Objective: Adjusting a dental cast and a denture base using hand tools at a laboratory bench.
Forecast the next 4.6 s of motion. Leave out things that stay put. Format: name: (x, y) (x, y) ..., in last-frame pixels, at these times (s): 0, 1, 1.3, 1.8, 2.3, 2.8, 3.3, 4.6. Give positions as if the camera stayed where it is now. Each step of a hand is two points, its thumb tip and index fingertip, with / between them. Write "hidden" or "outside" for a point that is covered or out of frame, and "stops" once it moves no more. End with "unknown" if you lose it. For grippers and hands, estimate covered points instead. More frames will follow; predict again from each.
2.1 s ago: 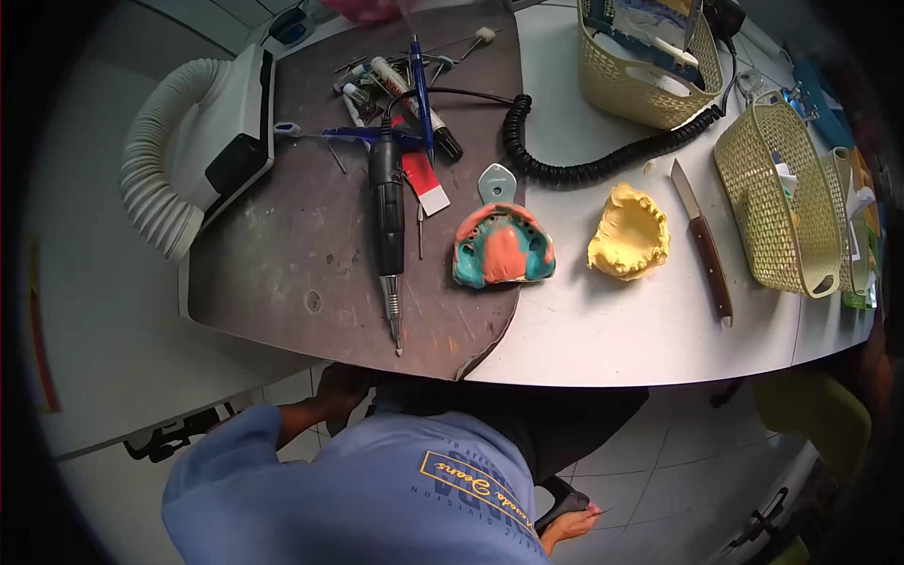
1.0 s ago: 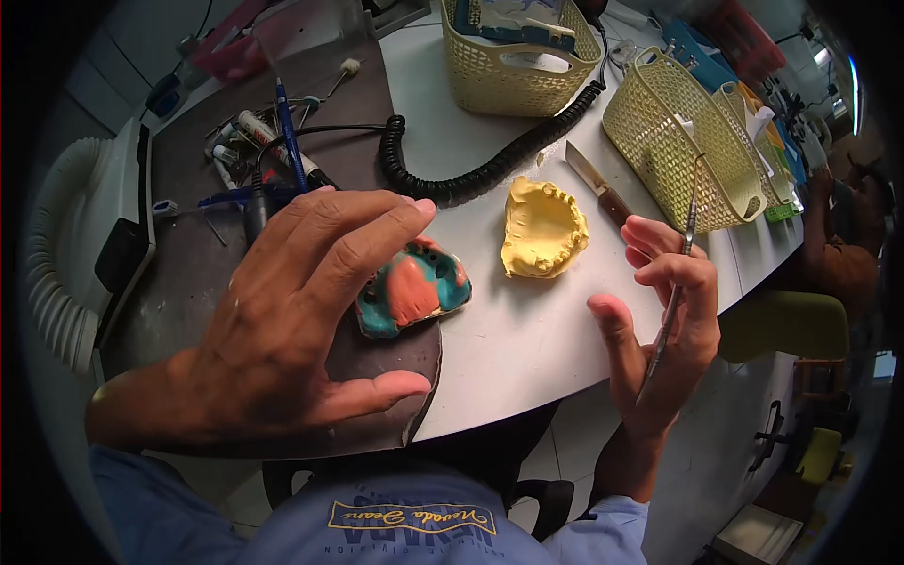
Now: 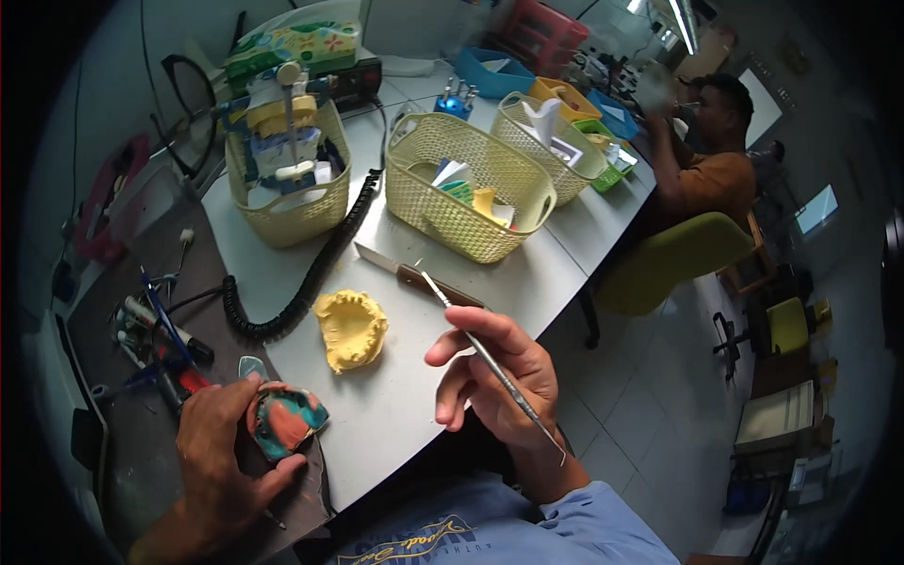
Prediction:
metal dental impression tray with pink and teal impression: (282, 417) (302, 411) (300, 417) (303, 422) (305, 426) (311, 426) (315, 427) (310, 437)
metal dental probe: (492, 362) (392, 424) (379, 428) (376, 427) (412, 389) (425, 414) (412, 418) (380, 437)
left hand: (291, 465)/(251, 382) (315, 456)/(277, 385) (316, 458)/(277, 387) (324, 464)/(278, 391) (331, 477)/(281, 401) (329, 474)/(287, 395) (327, 474)/(292, 398) (326, 476)/(285, 398)
right hand: (480, 368)/(450, 303) (374, 420)/(387, 411) (362, 424)/(372, 417) (362, 429)/(374, 415) (416, 423)/(417, 335) (448, 434)/(434, 392) (397, 417)/(408, 399) (375, 441)/(378, 437)

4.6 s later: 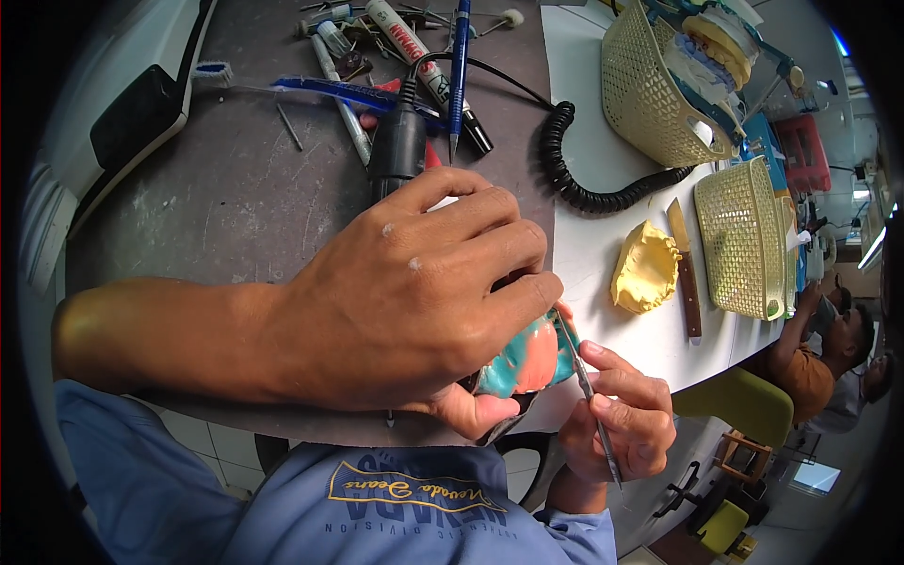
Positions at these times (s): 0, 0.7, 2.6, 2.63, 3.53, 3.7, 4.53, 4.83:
metal dental probe: (588, 391) (609, 385) (621, 362) (621, 363) (584, 319) (583, 320) (564, 311) (565, 315)
blue mechanical pencil: (459, 75) (463, 79) (508, 114) stops
left hand: (503, 401)/(542, 287) (480, 389)/(547, 296) (506, 395)/(547, 310) (504, 395)/(546, 311) (501, 396)/(540, 304) stops
right hand: (562, 387)/(599, 395) (584, 380)/(607, 381) (635, 389)/(607, 331) (635, 388)/(605, 330) (628, 344)/(604, 316) (627, 353)/(599, 320) (615, 349)/(583, 306) (610, 344)/(583, 314)

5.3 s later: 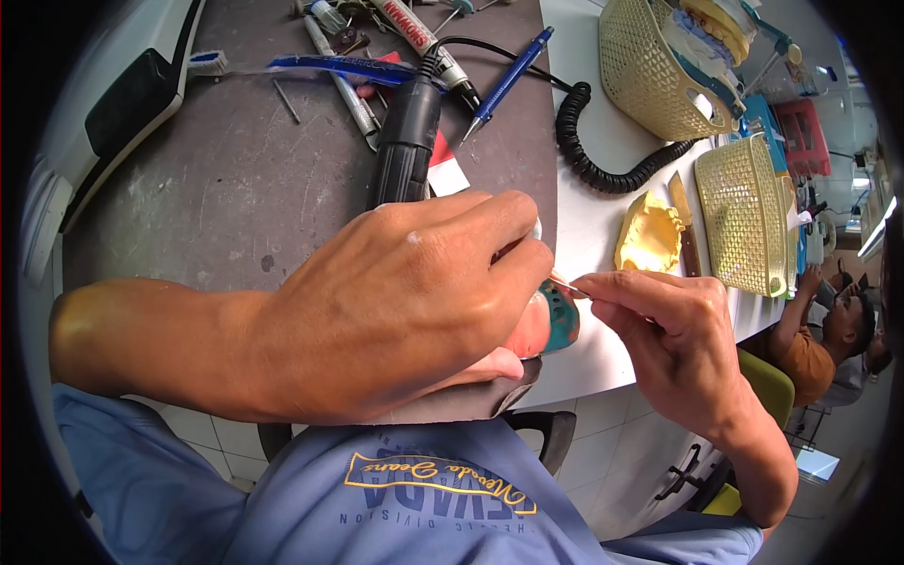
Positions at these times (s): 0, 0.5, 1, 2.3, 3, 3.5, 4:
metal dental impression tray with pink and teal impression: (544, 319) (542, 322) (540, 320) (540, 318) (528, 311) (531, 305) (529, 313)
metal dental probe: (576, 291) (568, 293) (567, 293) (564, 299) (648, 257) (561, 167) (563, 190)
left hand: (501, 369)/(544, 269) (497, 371)/(544, 271) (504, 373)/(540, 270) (500, 371)/(541, 269) (501, 360)/(544, 261) (495, 341)/(547, 251) (500, 335)/(544, 260)
right hand: (606, 307)/(583, 287) (625, 329)/(601, 282) (600, 313)/(586, 299) (596, 316)/(585, 300) (661, 270)/(648, 239) (596, 189)/(593, 155) (570, 302)/(564, 274)

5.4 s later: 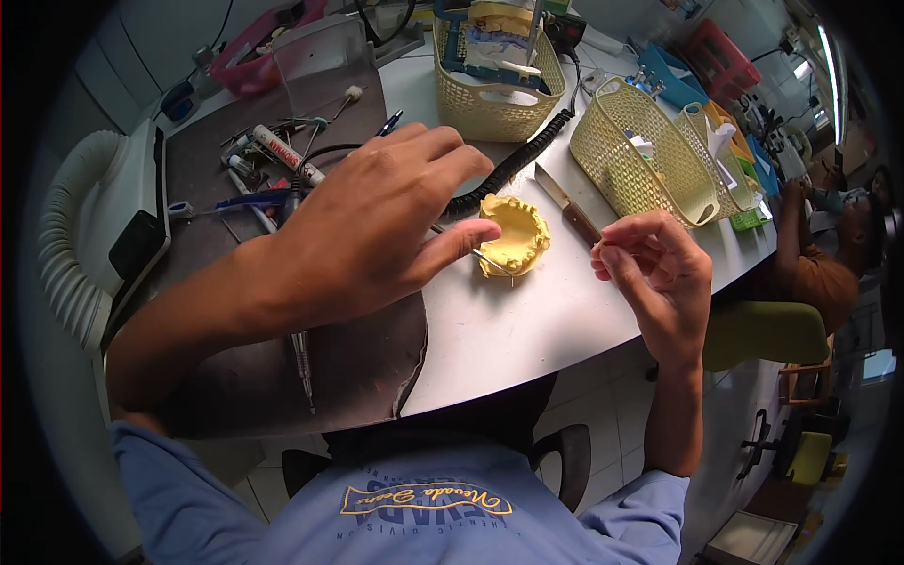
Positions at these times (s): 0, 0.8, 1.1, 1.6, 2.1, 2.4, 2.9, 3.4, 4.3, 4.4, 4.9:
metal dental impression tray with pink and teal impression: (466, 191) (392, 220) (361, 233) stops
yellow dental cast: (511, 236) (478, 222) (402, 322) (391, 326) (397, 328) (398, 328) (398, 328) (390, 334) (380, 351) (379, 357) (370, 384)
small yellow plaster tooth fragment: (599, 246) (576, 250) (498, 281) (433, 303) (430, 309) (429, 310) (429, 314) (428, 332) (421, 349) (422, 353) (415, 370)
left hand: (471, 218)/(479, 168) (477, 219)/(487, 192) (412, 305)/(424, 268) (403, 322)/(416, 284) (405, 327)/(418, 290) (406, 328)/(419, 294) (408, 331)/(418, 296) (413, 344)/(416, 305) (403, 351)/(405, 313) (402, 349)/(405, 311) (426, 395)/(403, 333)
right hand: (603, 253)/(604, 242) (582, 256)/(580, 241) (499, 291)/(507, 266) (442, 314)/(443, 291) (440, 316)/(439, 299) (441, 317)/(435, 301) (441, 321)/(435, 302) (435, 338)/(432, 315) (424, 363)/(423, 338) (423, 369)/(429, 345) (416, 379)/(419, 362)

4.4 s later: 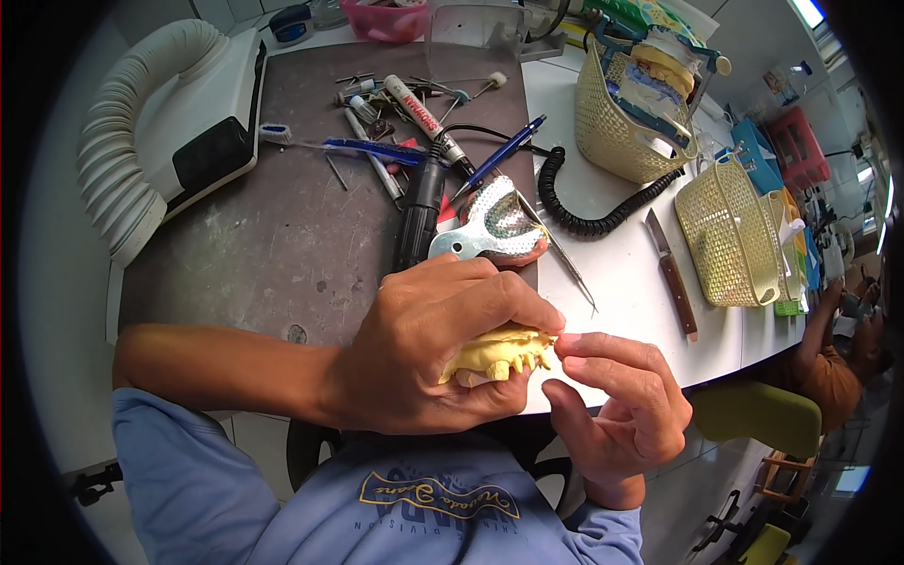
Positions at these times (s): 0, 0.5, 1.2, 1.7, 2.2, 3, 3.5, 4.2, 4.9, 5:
yellow dental cast: (500, 356) (498, 384) (494, 350) (497, 324) (491, 329) (503, 331) (498, 331) (509, 324) (506, 319) (502, 318)
small yellow plaster tooth fragment: (547, 362) (538, 377) (544, 353) (542, 329) (539, 304) (544, 304) (538, 306) (549, 299) (545, 299) (542, 299)
left hand: (524, 353)/(548, 319) (543, 403)/(567, 344) (536, 364)/(562, 310) (535, 308)/(556, 303) (534, 310)/(554, 307) (536, 312)/(554, 313) (542, 313)/(543, 316) (542, 305)/(543, 295) (533, 313)/(543, 298) (534, 313)/(543, 297)
right hand: (534, 376)/(567, 357) (528, 385)/(555, 372) (526, 377)/(569, 350) (588, 333)/(609, 302) (555, 305)/(565, 287) (554, 308)/(561, 291) stops

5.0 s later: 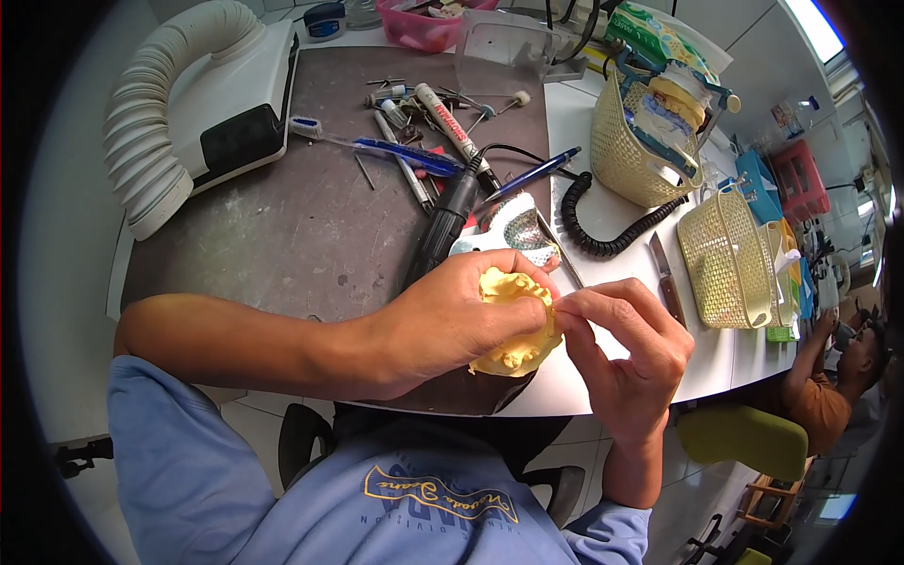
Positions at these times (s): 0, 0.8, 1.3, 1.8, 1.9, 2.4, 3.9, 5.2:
yellow dental cast: (514, 322) (504, 323) (480, 321) (487, 337) (462, 337) (313, 253) (268, 246) (510, 351)
small white glue bottle: hidden hidden hidden hidden hidden hidden (663, 345) (660, 373)
left hand: (545, 318)/(553, 305) (543, 324)/(549, 310) (507, 312)/(508, 293) (518, 326)/(513, 297) (500, 323)/(498, 291) (335, 246)/(356, 226) (267, 221)/(288, 205) (545, 353)/(535, 338)
right hand: (559, 317)/(570, 298) (553, 328)/(558, 310) (636, 378)/(645, 362) (708, 404)/(712, 393) (715, 387)/(719, 375) (603, 24)/(588, 13) (653, 362)/(665, 320) (680, 398)/(683, 367)

